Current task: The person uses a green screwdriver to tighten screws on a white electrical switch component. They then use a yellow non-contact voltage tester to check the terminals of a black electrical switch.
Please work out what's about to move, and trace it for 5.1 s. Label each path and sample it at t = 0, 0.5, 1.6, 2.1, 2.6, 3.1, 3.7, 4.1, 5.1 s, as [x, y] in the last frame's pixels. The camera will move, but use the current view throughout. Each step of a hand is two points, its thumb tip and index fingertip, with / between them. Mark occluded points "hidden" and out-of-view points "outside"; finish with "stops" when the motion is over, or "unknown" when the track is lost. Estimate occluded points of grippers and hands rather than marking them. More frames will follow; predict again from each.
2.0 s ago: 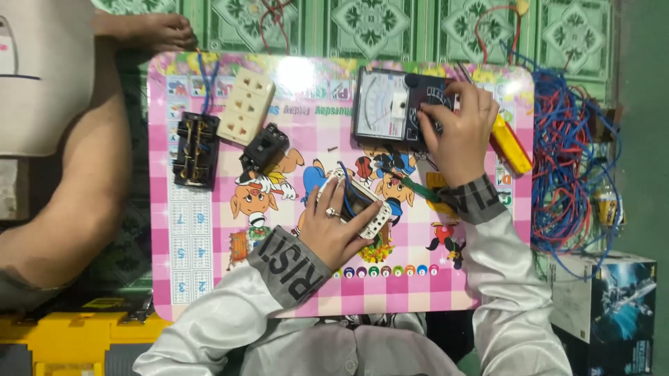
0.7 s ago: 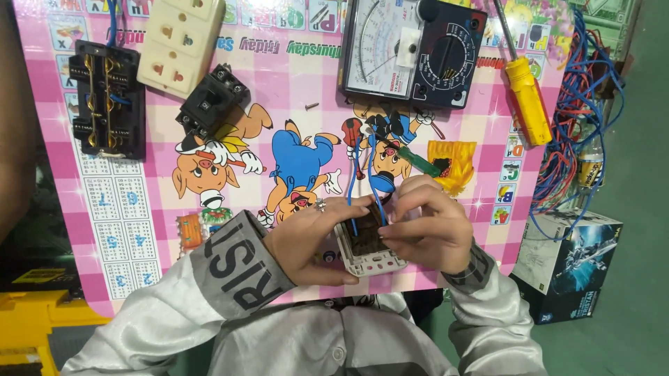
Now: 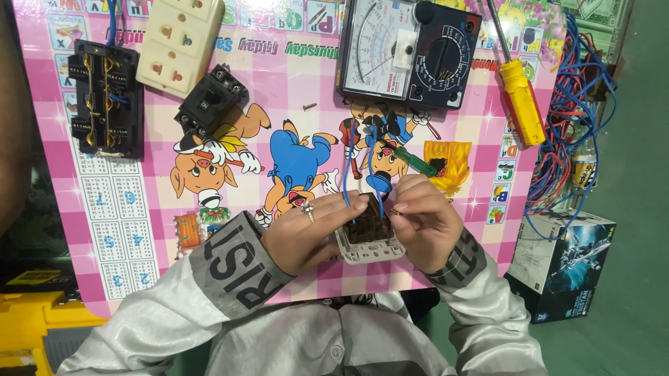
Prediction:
green-handled screwdriver: [408, 157] [408, 157] [408, 157] [408, 157] [408, 157] [408, 157] [408, 157] [408, 157] [427, 156]
left hand: [354, 252]/[361, 208] [351, 246]/[362, 210] [347, 240]/[363, 202] [349, 244]/[362, 208] [347, 242]/[360, 206] [350, 242]/[362, 204] [354, 247]/[361, 209] [353, 247]/[364, 209] [353, 237]/[365, 209]
right hand: [390, 214]/[395, 211] [359, 231]/[360, 235] [361, 233]/[363, 224] [361, 234]/[359, 228] [366, 232]/[364, 229] [359, 231]/[369, 232] [361, 231]/[363, 218] [361, 241]/[367, 220] [421, 168]/[437, 159]

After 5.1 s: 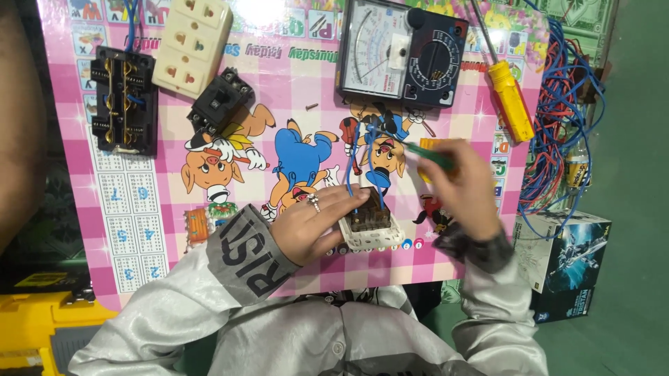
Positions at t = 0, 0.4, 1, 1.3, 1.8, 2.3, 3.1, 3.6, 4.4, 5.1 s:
green-handled screwdriver: [420, 151] [457, 233] [442, 237] [438, 207] [417, 253] [413, 252] [411, 254] [407, 260] [399, 261] [391, 251]
left hand: [351, 227]/[362, 200] [353, 225]/[361, 196] [350, 224]/[360, 195] [349, 225]/[359, 195] [352, 227]/[362, 195] [351, 226]/[361, 195] [352, 226]/[363, 194] [357, 222]/[366, 196] [350, 216]/[364, 193] [332, 209]/[364, 193]
right hand: [415, 163]/[430, 154] [478, 229]/[483, 220] [456, 251]/[462, 237] [438, 224]/[434, 206] [406, 263]/[407, 250] [408, 266]/[408, 254] [405, 269]/[408, 256] [388, 261]/[401, 252] [418, 301]/[386, 253] [380, 306]/[395, 265]

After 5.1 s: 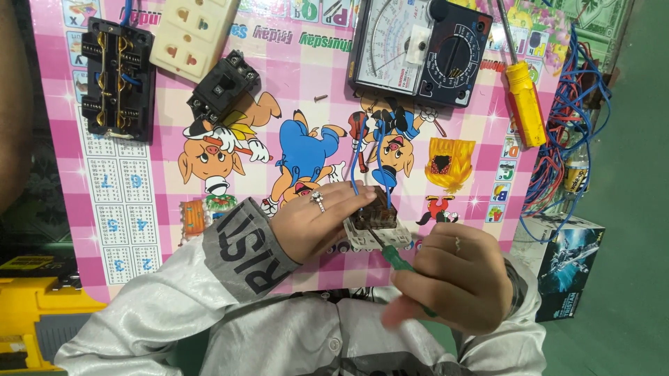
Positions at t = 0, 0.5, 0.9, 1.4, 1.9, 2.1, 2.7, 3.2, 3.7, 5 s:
green-handled screwdriver: [401, 267] [403, 266] [409, 259] [402, 264] [403, 266] [403, 263] [402, 260] [409, 265] [417, 264] [407, 264]
left hand: [334, 210]/[369, 196] [345, 215]/[370, 196] [347, 221]/[369, 197] [344, 213]/[368, 194] [350, 225]/[369, 196] [349, 217]/[369, 197] [353, 220]/[368, 195] [351, 218]/[371, 197] [353, 220]/[370, 195] [349, 213]/[370, 195]
right hand: [384, 320]/[400, 277] [398, 294]/[417, 263] [437, 314]/[418, 264] [398, 312]/[415, 278] [389, 304]/[429, 267] [386, 305]/[398, 278] [395, 265]/[409, 265] [415, 294]/[420, 273] [434, 290]/[433, 272] [419, 286]/[425, 278]

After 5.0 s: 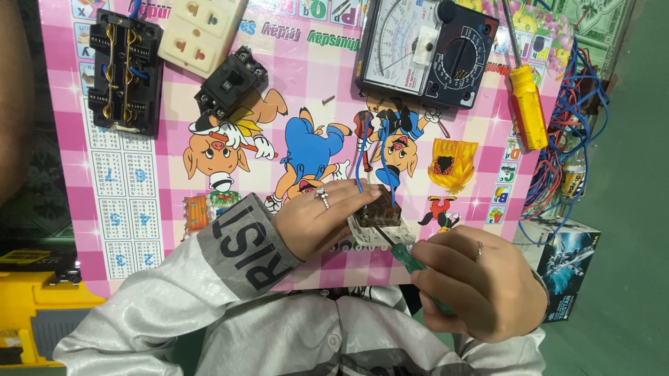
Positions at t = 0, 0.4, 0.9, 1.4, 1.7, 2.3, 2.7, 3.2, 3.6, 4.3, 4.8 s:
green-handled screwdriver: [410, 263] [411, 263] [414, 257] [446, 279] [438, 268] [415, 257] [413, 256] [407, 259] [405, 261] [405, 261] [423, 256]
right hand: [421, 285]/[428, 277] [422, 285]/[429, 276] [414, 279]/[427, 267] [451, 309]/[463, 291] [449, 295]/[453, 271] [413, 277]/[430, 260] [413, 279]/[428, 258] [401, 276]/[417, 265] [416, 290]/[403, 272] [394, 281]/[410, 263] [436, 271]/[434, 259]

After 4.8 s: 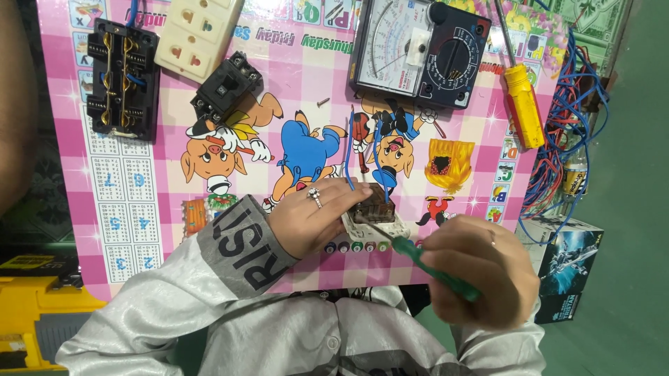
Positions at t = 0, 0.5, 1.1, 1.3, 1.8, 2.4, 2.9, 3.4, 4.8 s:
green-handled screwdriver: [418, 256] [409, 252] [396, 247] [395, 255] [400, 265] [414, 251] [416, 249] [413, 251] [401, 265]
right hand: [431, 270]/[428, 259] [431, 280]/[422, 255] [433, 234]/[427, 224] [399, 280]/[410, 267] [391, 284]/[415, 264] [438, 277]/[440, 262] [435, 297]/[440, 268] [434, 280]/[449, 280] [399, 288]/[412, 279]

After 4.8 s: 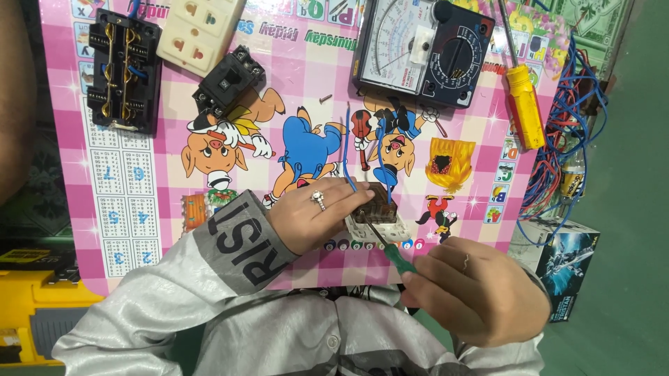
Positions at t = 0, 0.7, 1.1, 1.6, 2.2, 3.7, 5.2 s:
right hand: [398, 286]/[412, 278] [384, 319]/[391, 286] [387, 292]/[396, 264] [394, 301]/[398, 272] [392, 285]/[418, 253] [457, 285]/[410, 262] [409, 309]/[400, 268]

